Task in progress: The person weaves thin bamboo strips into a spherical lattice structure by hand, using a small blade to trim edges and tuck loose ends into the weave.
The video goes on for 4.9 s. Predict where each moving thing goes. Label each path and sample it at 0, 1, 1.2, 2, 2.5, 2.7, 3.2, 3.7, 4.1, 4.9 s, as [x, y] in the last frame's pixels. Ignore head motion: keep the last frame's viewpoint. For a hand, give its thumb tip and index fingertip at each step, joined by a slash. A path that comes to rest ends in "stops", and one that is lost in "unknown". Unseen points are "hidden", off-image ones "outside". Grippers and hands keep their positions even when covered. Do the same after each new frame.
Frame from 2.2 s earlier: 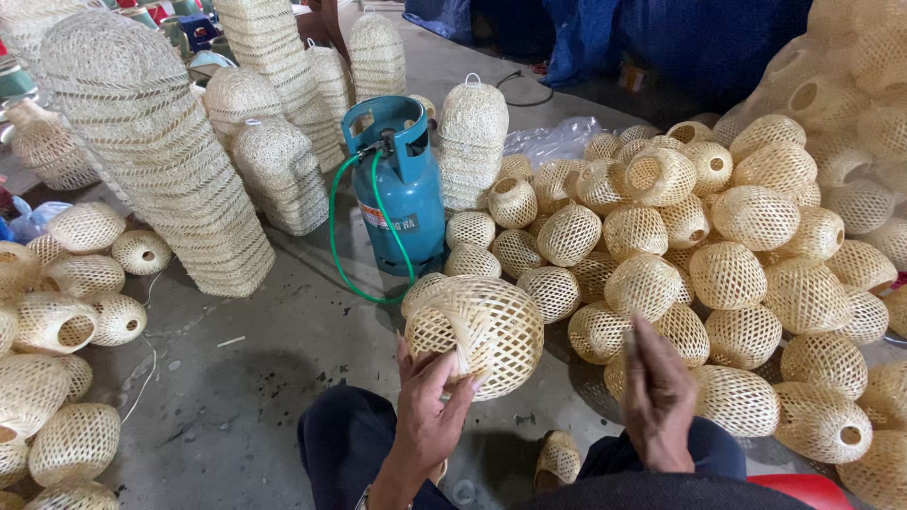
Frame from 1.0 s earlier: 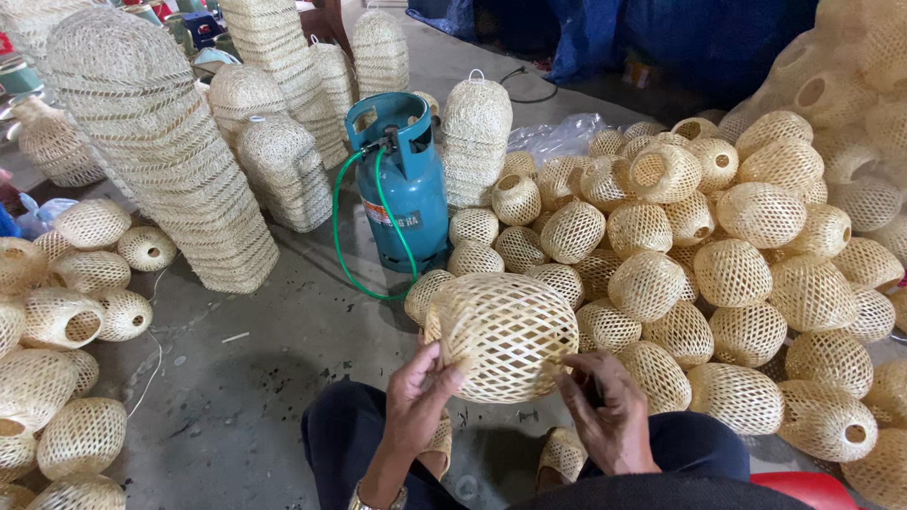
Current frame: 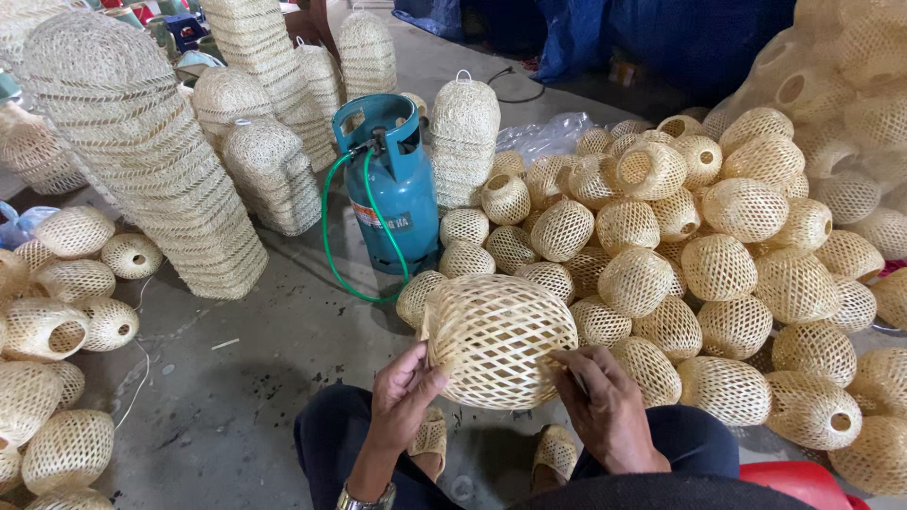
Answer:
small knife with wooden handle: [580, 384] [566, 398] [562, 395] [595, 425] [561, 394] [559, 391] [588, 376] [564, 388] [557, 392] [550, 393]
left hand: [442, 372]/[451, 342] [445, 385]/[451, 361] [450, 390]/[452, 366] [435, 379]/[440, 342] [443, 364]/[445, 338] [445, 366]/[447, 339] [432, 367]/[437, 341] [446, 379]/[447, 352] [449, 387]/[444, 359] [468, 400]/[459, 372]
right hand: [552, 374]/[553, 358] [537, 398]/[547, 368] [536, 392]/[545, 365] [554, 377]/[566, 324] [524, 404]/[524, 375] [520, 404]/[523, 378] [553, 371]/[554, 351] [523, 393]/[522, 371] [517, 397]/[524, 376] [510, 397]/[516, 376]

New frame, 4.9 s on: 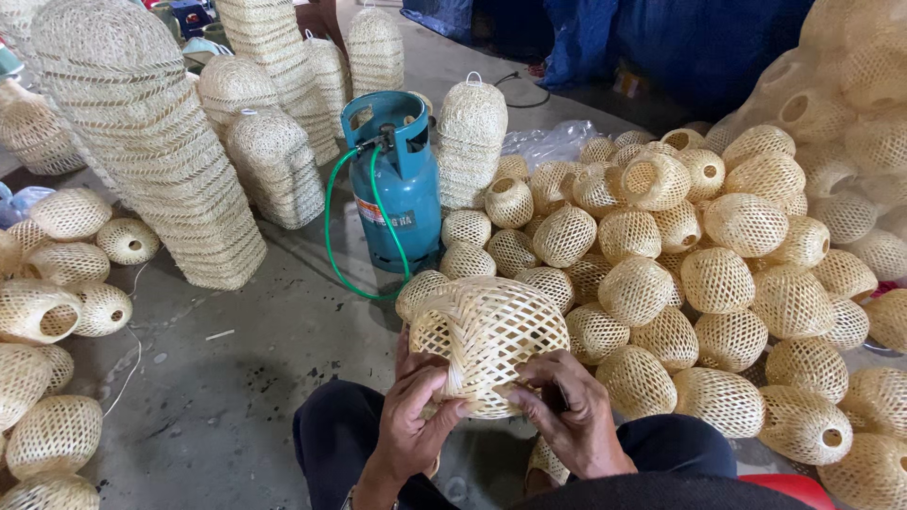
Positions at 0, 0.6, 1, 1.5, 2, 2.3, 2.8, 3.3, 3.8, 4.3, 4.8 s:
woven bamboo lattice lantern: [490, 347] [511, 351] [495, 349] [489, 351] [492, 352] [495, 357] [499, 358] [493, 349] [498, 357] stops
small knife with wooden handle: [554, 399] [605, 432] [606, 407] [558, 404] [550, 401] [578, 396] [597, 440] [588, 405] [568, 396] [570, 394] [581, 393]
left hand: [472, 403]/[464, 374] [450, 383]/[457, 348] [454, 364]/[456, 346] [483, 385]/[476, 360] [481, 387]/[474, 360] [458, 377]/[461, 351] [445, 362]/[451, 341] [442, 349]/[447, 323] [450, 345]/[458, 328] stops
right hand: [514, 401]/[521, 381] [581, 378]/[593, 333] [568, 386]/[580, 353] [526, 395]/[535, 373] [528, 398]/[537, 375] [554, 383]/[552, 366] [557, 390]/[572, 347] [557, 391]/[564, 367] [545, 393]/[542, 368] [538, 400]/[531, 376] [545, 401]/[545, 374]

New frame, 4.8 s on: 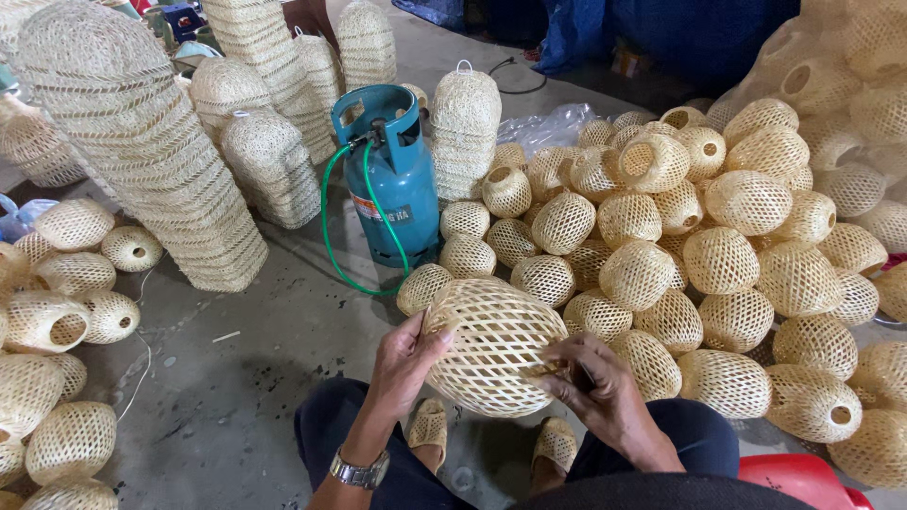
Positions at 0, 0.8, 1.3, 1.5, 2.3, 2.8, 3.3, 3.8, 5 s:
woven bamboo lattice lantern: [496, 347] [496, 339] [505, 327] [507, 326] [493, 326] [515, 361] [511, 362] [501, 378] [505, 386]
small knife with wooden handle: [578, 377] [612, 412] [594, 421] [595, 420] [589, 406] [586, 399] [586, 405] [581, 396] [596, 417]
left hand: [448, 331]/[458, 314] [440, 340]/[446, 311] [450, 335]/[449, 304] [450, 340]/[453, 308] [427, 360]/[430, 348] [435, 373]/[430, 350] [492, 440]/[448, 316] [473, 425]/[460, 320] [482, 376]/[470, 314]
right hand: [543, 387]/[541, 360] [581, 350]/[587, 325] [557, 375]/[583, 309] [557, 377]/[585, 308] [574, 395]/[550, 396] [588, 373]/[572, 337] [556, 433]/[570, 329] [551, 436]/[559, 330] [545, 393]/[556, 340]

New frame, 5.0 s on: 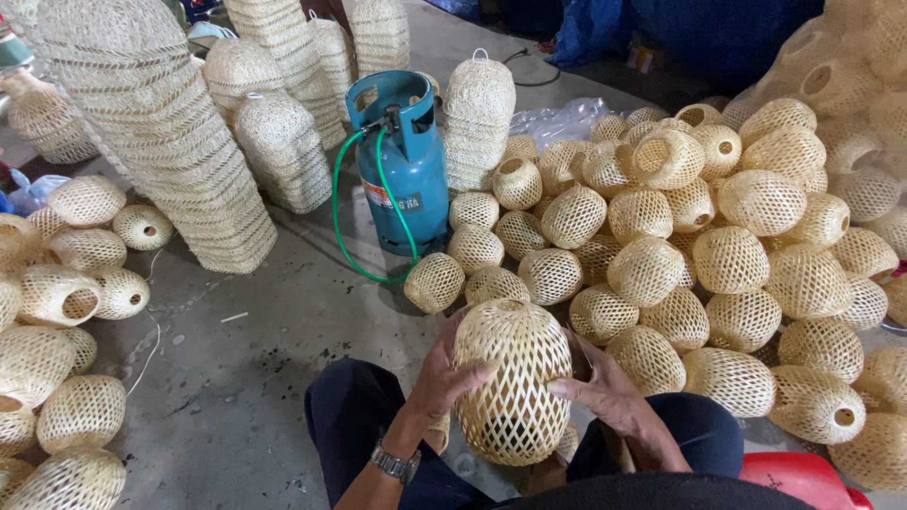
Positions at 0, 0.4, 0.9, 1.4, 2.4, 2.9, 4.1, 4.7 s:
woven bamboo lattice lantern: [513, 380] [513, 385] [513, 386] [497, 355] [495, 340] [491, 415] [525, 359] [508, 390]
small knife with wooden handle: [602, 414] [598, 416] [602, 419] [600, 407] [601, 400] [575, 360] [623, 396] [617, 405]
left hand: [492, 368]/[480, 307] [496, 397]/[466, 303] [482, 391]/[479, 314] [433, 328]/[469, 319] [429, 308]/[477, 305] [495, 394]/[501, 327] [469, 374]/[481, 361] [485, 416]/[494, 376]
right hand: [553, 387]/[564, 336] [561, 405]/[569, 334] [572, 395]/[571, 347] [573, 379]/[560, 353] [566, 347]/[567, 341] [540, 381]/[529, 349] [598, 360]/[594, 327] [588, 390]/[580, 345]

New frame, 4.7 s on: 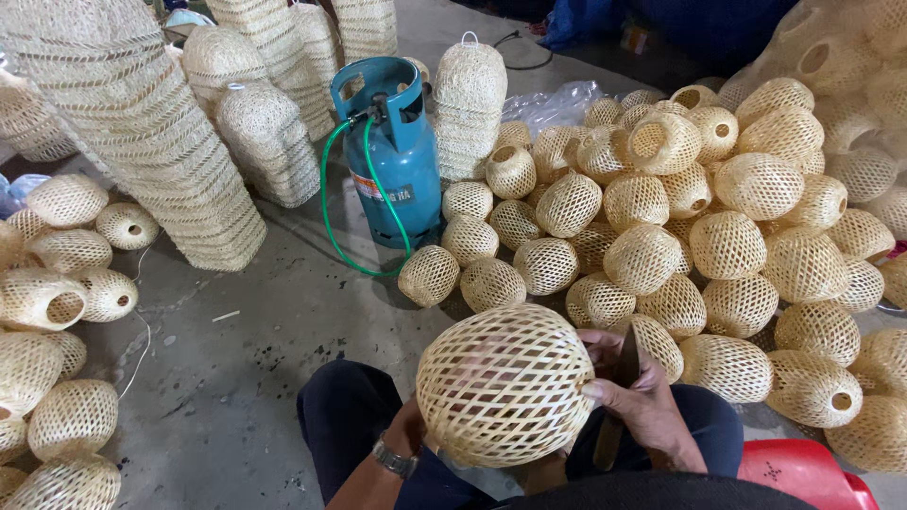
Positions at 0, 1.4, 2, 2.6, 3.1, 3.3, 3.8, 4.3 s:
woven bamboo lattice lantern: [506, 385] [485, 415] [494, 393] [511, 374] [513, 341] [508, 334] [507, 344] [503, 343]
left hand: [483, 411]/[491, 370] [496, 403]/[521, 384] [474, 382]/[500, 368] [462, 382]/[476, 371] [445, 352]/[453, 331] [441, 346]/[449, 323] stops
right hand: [587, 385]/[578, 339] [561, 444]/[559, 359] [559, 371]/[555, 363] [585, 343]/[577, 347] [599, 338]/[593, 331] [574, 371]/[571, 350] [572, 386]/[569, 355] [567, 396]/[568, 363]

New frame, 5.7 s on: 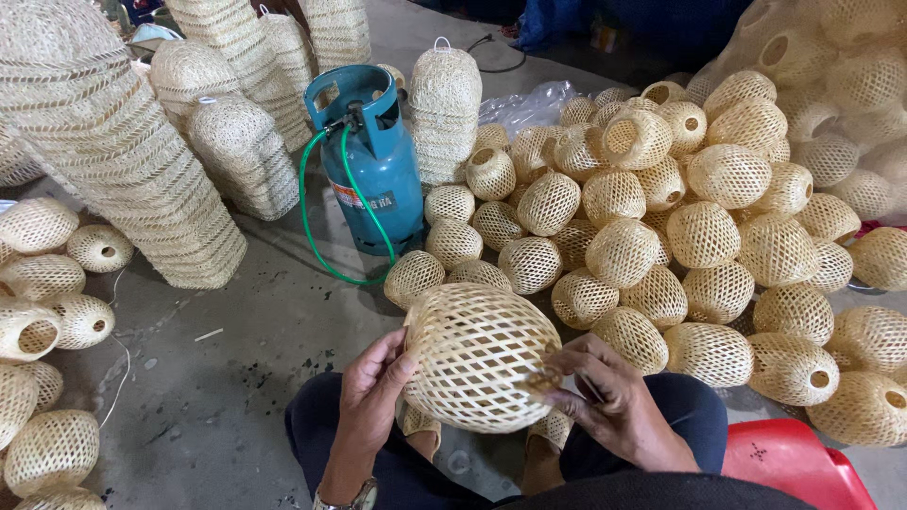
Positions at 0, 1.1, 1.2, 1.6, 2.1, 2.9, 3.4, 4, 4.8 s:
woven bamboo lattice lantern: [482, 357] [485, 353] [486, 356] [479, 349] [490, 340] [506, 345] [496, 335] [502, 376] [493, 369]
small knife with wooden handle: [591, 390] [567, 388] [567, 385] [614, 383] [586, 405] [592, 398] [599, 391] [583, 401] [590, 409]
left hand: [411, 356]/[417, 327] [429, 365]/[432, 337] [428, 365]/[431, 338] [403, 342]/[419, 328] [434, 349]/[444, 326] [439, 346]/[450, 325] [416, 345]/[433, 333] [495, 406]/[444, 322] [480, 420]/[429, 321]
right hand: [549, 401]/[544, 362] [532, 390]/[530, 365] [533, 388]/[535, 371] [567, 353]/[568, 335] [556, 357]/[555, 353] [582, 336]/[574, 347] [591, 349]/[580, 325] [544, 383]/[553, 330] [563, 393]/[561, 321]

